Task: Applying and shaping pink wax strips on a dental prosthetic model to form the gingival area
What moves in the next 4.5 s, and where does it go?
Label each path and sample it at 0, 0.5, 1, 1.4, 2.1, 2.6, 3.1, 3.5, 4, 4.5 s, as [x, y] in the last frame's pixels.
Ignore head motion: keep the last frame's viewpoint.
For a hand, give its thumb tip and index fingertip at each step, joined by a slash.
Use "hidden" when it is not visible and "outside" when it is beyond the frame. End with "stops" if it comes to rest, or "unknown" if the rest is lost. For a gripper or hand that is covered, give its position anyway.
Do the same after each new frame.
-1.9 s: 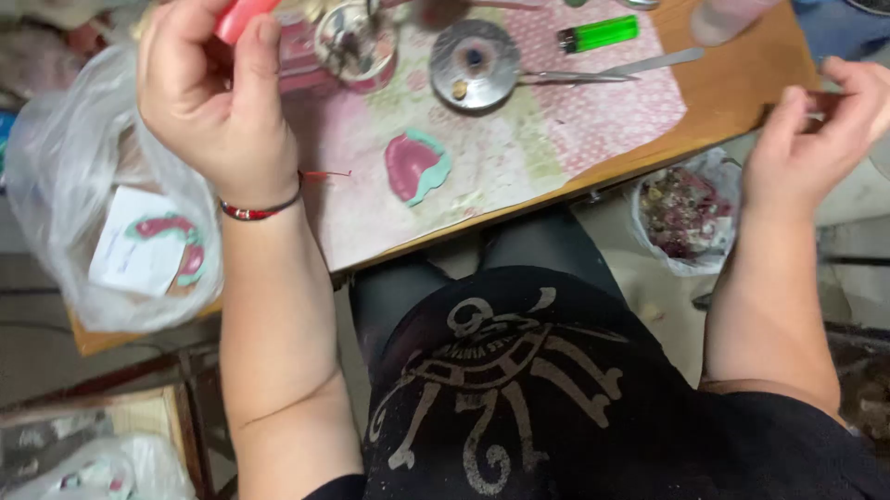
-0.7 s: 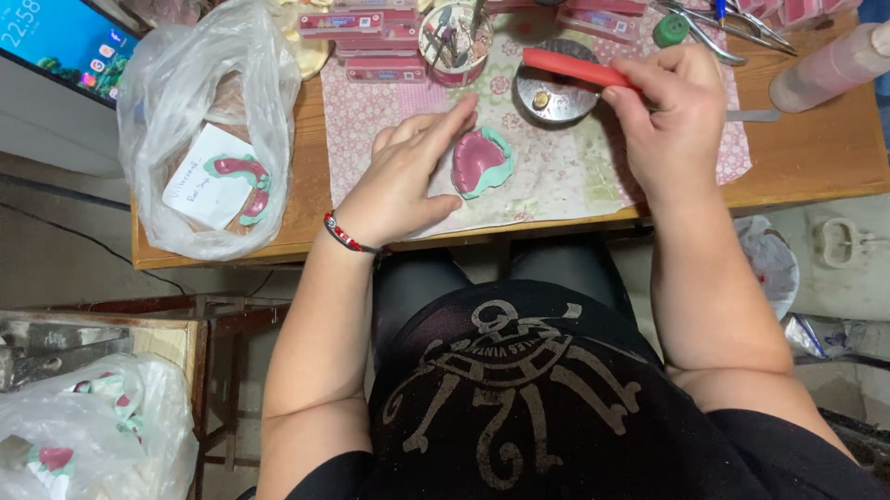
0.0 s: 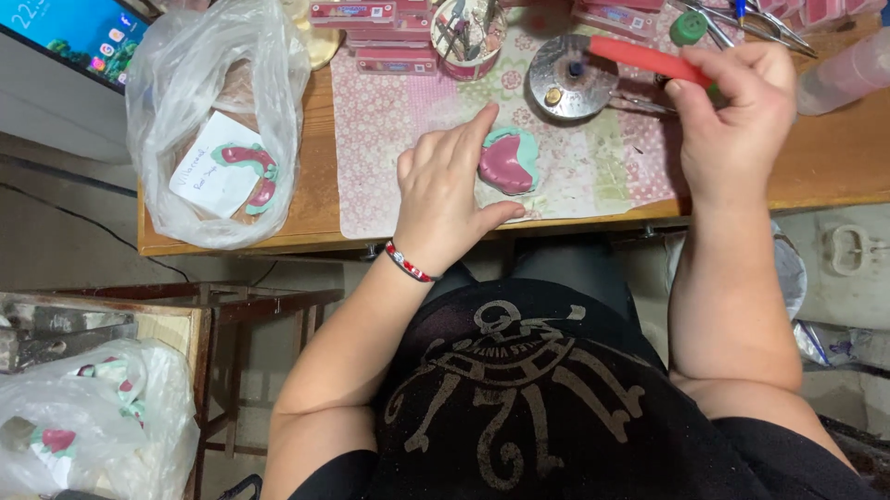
red-pink wax strip: [648, 60] [638, 53] [626, 57] [562, 68] [561, 93] [562, 100] [561, 91] [564, 96] [561, 87] [630, 56]
green dental model with pink palate plate: [508, 161] [489, 155] stops
left hand: [523, 216]/[491, 110] [515, 189]/[464, 90] [514, 189]/[455, 99] [528, 98]/[529, 9] [539, 105]/[507, 81] [538, 107]/[504, 98] [532, 99]/[525, 61] [532, 94]/[520, 79] [534, 90]/[518, 73] [516, 70]/[500, 42]
right hand: [675, 75]/[688, 47] [662, 69]/[678, 39] [647, 67]/[663, 37] [591, 69]/[600, 52] [589, 102]/[599, 94] [591, 105]/[596, 93] [599, 109]/[599, 78] [592, 113]/[596, 87] [588, 103]/[601, 78] [653, 70]/[666, 49]

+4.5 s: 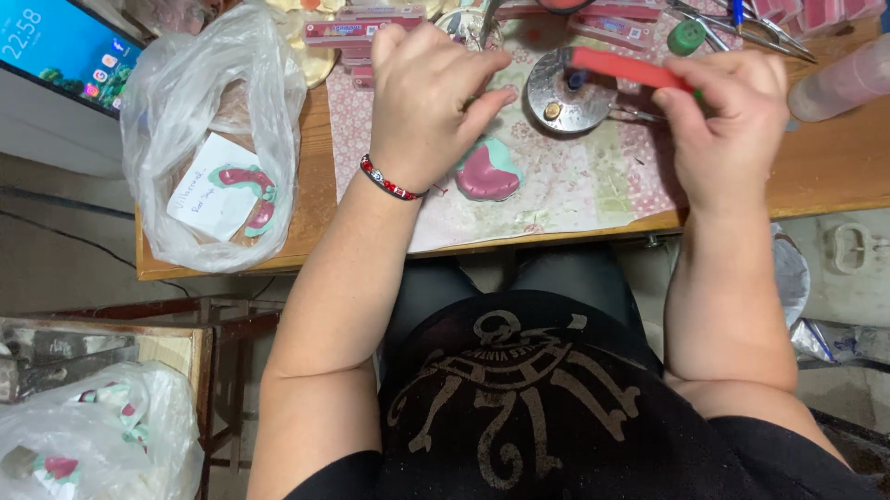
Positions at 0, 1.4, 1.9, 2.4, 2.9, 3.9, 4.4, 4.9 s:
red-pink wax strip: [633, 69] [572, 73] [514, 59] [556, 73] [559, 78] [653, 73] [549, 75] [540, 67]
left hand: [519, 88]/[503, 61] [532, 96]/[527, 39] [486, 72]/[477, 43] [525, 88]/[514, 59] [523, 93]/[513, 64] [510, 68]/[497, 37] [529, 93]/[507, 34] [510, 79]/[497, 54]
right hand: [657, 83]/[670, 61] [602, 81]/[611, 55] [653, 70]/[668, 35] [646, 74]/[649, 54] [613, 87]/[624, 57] [695, 80]/[703, 61] [591, 78]/[597, 58] [638, 78]/[650, 43]

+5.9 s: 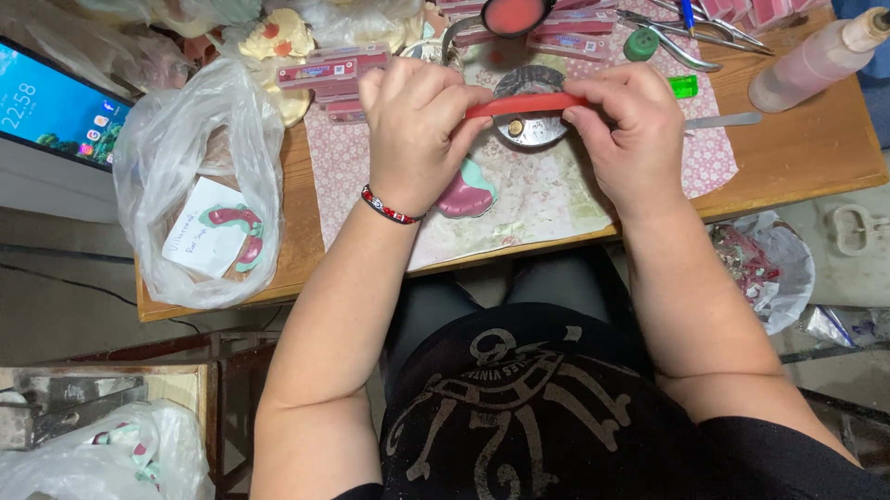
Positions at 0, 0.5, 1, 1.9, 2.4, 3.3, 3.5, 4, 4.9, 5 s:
red-pink wax strip: [526, 103] [593, 82] [518, 95] [473, 89] [524, 99] [543, 87] [525, 88] [510, 82] [505, 93] [519, 92]
left hand: [497, 109]/[484, 98] [469, 98]/[453, 69] [489, 117]/[465, 69] [476, 112]/[461, 81] [485, 120]/[468, 78] [476, 97]/[474, 87] [477, 99]/[468, 107] [470, 93]/[460, 98] [460, 97]/[454, 96] [475, 98]/[469, 96]
right hand: [566, 103]/[569, 84] [634, 88]/[634, 67] [562, 93]/[563, 75] [592, 88]/[592, 69] [573, 91]/[571, 77] [595, 81]/[593, 72] [580, 80]/[576, 72] [578, 88]/[573, 67] [602, 88]/[594, 79] [590, 91]/[590, 74]

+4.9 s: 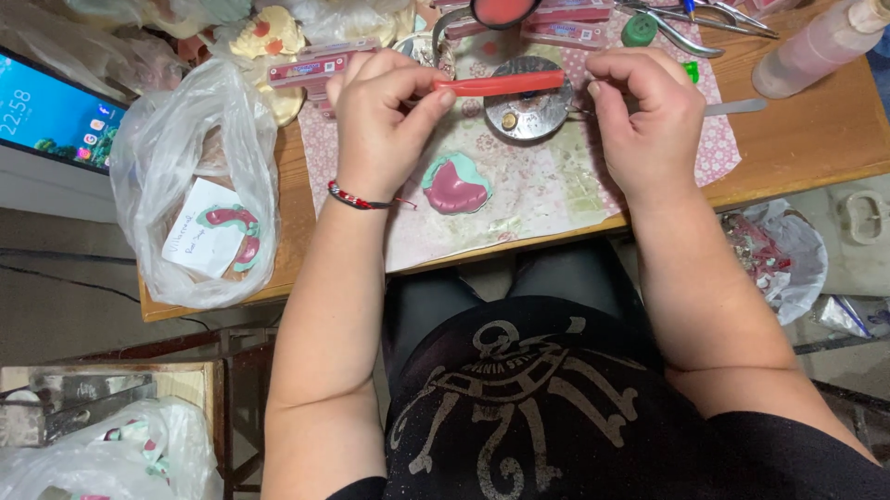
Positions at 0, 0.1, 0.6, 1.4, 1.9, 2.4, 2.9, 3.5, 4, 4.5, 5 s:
red-pink wax strip: [499, 85] [514, 84] [555, 74] [537, 125] [471, 192] [422, 187] [425, 191] [453, 193] [460, 186] [456, 189] [457, 195]
green dental model with pink palate plate: [456, 185] [456, 185] [456, 185] [472, 211] [481, 225] [479, 214] [469, 214] [466, 225] stops
left hand: [452, 91]/[447, 89] [468, 91]/[463, 89] [450, 90]/[431, 45] [468, 244]/[453, 134] [493, 217]/[467, 165] [416, 205]/[410, 180] [420, 212]/[415, 185] [457, 208]/[436, 168] [455, 197]/[441, 176] [450, 202]/[440, 180] [451, 209]/[447, 187]
right hand: [600, 77]/[591, 68] [587, 80]/[587, 63] [601, 75]/[601, 64] [588, 106]/[592, 104] [526, 170]/[518, 166] [490, 237]/[475, 157] [467, 211]/[483, 151] [462, 197]/[460, 172] [459, 187]/[464, 170] [457, 209]/[459, 166] [468, 199]/[463, 174]

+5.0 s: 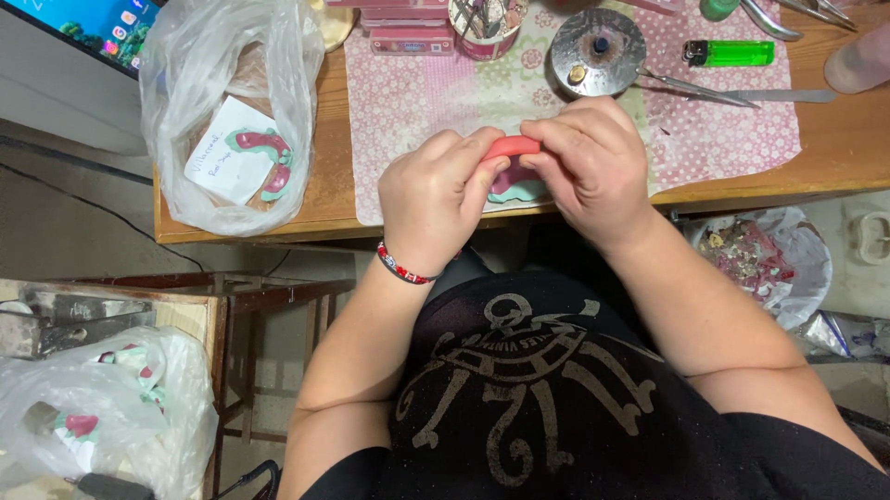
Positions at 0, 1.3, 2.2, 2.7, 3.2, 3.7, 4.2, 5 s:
red-pink wax strip: [512, 144] [511, 143] [514, 135] [513, 133] [491, 143] [495, 138] stops
left hand: [502, 160]/[501, 136] [495, 166]/[493, 140] [498, 152]/[497, 131] [503, 160]/[500, 131] [475, 176]/[467, 168] [487, 173]/[470, 178] stops
right hand: [524, 150]/[522, 122] [521, 170]/[534, 128] [518, 136]/[529, 130] [517, 136]/[533, 135] [517, 139]/[532, 140] [516, 137]/[536, 138] [517, 140]/[534, 141] [521, 137]/[543, 143]

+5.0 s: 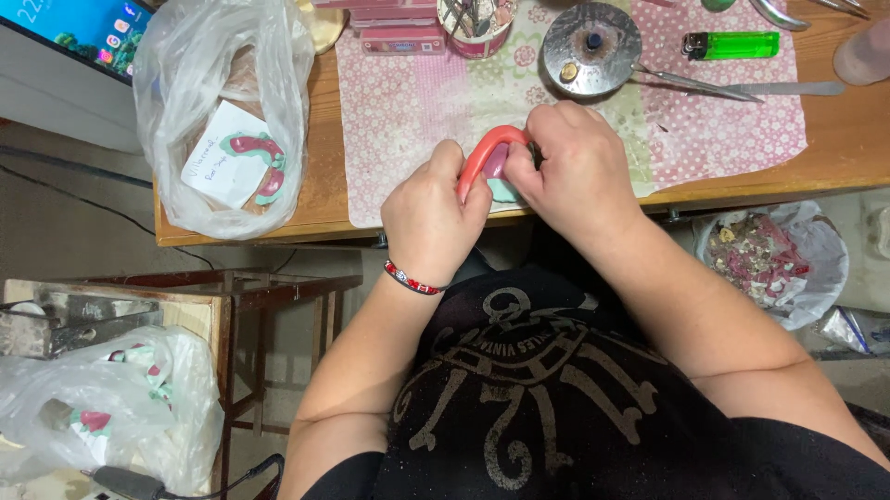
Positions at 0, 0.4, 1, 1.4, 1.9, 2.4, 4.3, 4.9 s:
red-pink wax strip: [489, 140] [489, 140] [481, 146] [485, 143] [485, 144] [447, 139] [379, 159] [385, 153]
green dental model with pink palate plate: [502, 171] [501, 172] [490, 175] [495, 174] [479, 193] [446, 216] [430, 191] [430, 191]
slim metal wax knife: [699, 85] [699, 85] [699, 85] [699, 85] [699, 85] [699, 85] hidden [497, 150]
left hand: [475, 176]/[459, 184] [476, 177]/[459, 183] [470, 186]/[461, 158] [459, 173]/[454, 164] [463, 168]/[448, 165] [434, 156]/[432, 158] [372, 181]/[363, 176] [382, 176]/[376, 175]
right hand: [513, 140]/[535, 146] [510, 139]/[538, 148] [513, 144]/[539, 147] [512, 145]/[541, 150] [516, 146]/[545, 155] [500, 165]/[523, 142] [622, 171]/[618, 161] [480, 165]/[486, 173]

